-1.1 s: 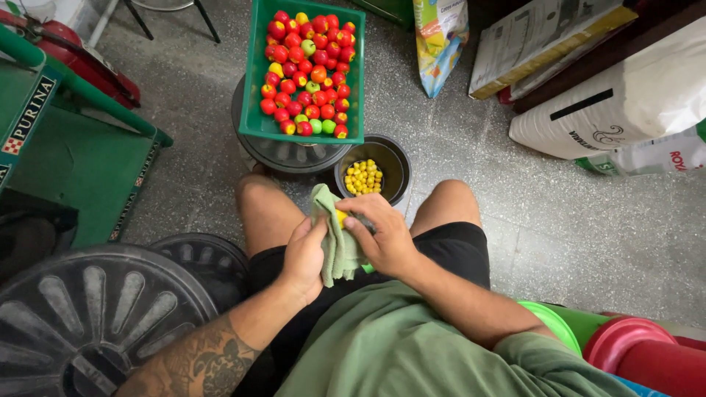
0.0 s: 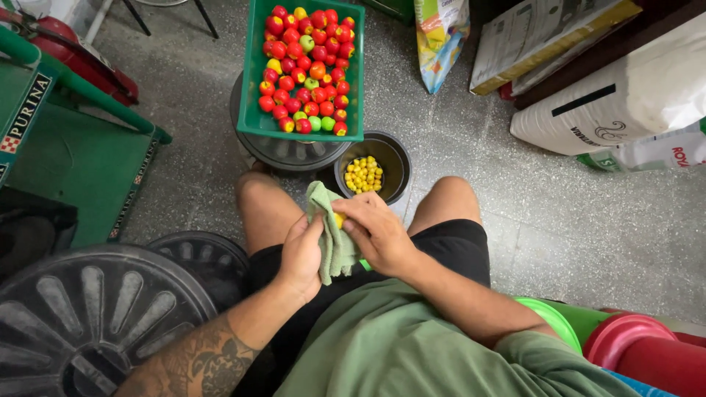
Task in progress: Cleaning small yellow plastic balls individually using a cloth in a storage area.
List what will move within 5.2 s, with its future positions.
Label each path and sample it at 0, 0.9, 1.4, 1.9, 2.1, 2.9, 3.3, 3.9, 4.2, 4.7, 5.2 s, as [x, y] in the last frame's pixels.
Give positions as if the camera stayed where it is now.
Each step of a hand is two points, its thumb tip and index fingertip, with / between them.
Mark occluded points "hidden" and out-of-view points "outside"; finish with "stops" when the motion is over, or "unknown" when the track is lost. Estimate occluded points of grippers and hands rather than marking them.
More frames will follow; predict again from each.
small yellow plastic ball: [339, 221] [340, 221] [339, 220] [338, 222] [340, 219] [340, 223] [341, 222] [343, 224] [348, 221] [351, 219] [353, 218]
left hand: [323, 208]/[334, 208] [323, 207]/[335, 208] [323, 208]/[334, 209] [320, 209]/[332, 210] [323, 209]/[333, 211] [324, 211]/[334, 214] [324, 211]/[334, 211] [325, 209]/[336, 210] [333, 208]/[338, 207] [342, 212]/[347, 216] [337, 209]/[343, 219]

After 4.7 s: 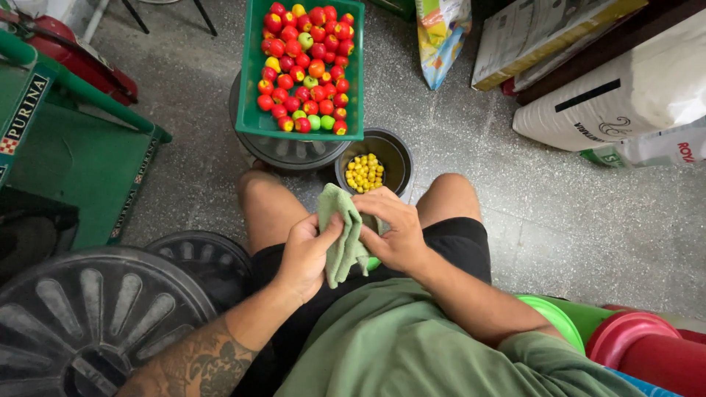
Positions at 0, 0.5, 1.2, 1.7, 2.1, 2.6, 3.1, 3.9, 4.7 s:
left hand: [342, 213]/[347, 216] [337, 210]/[343, 220] [332, 210]/[340, 214] [331, 213]/[338, 215] stops

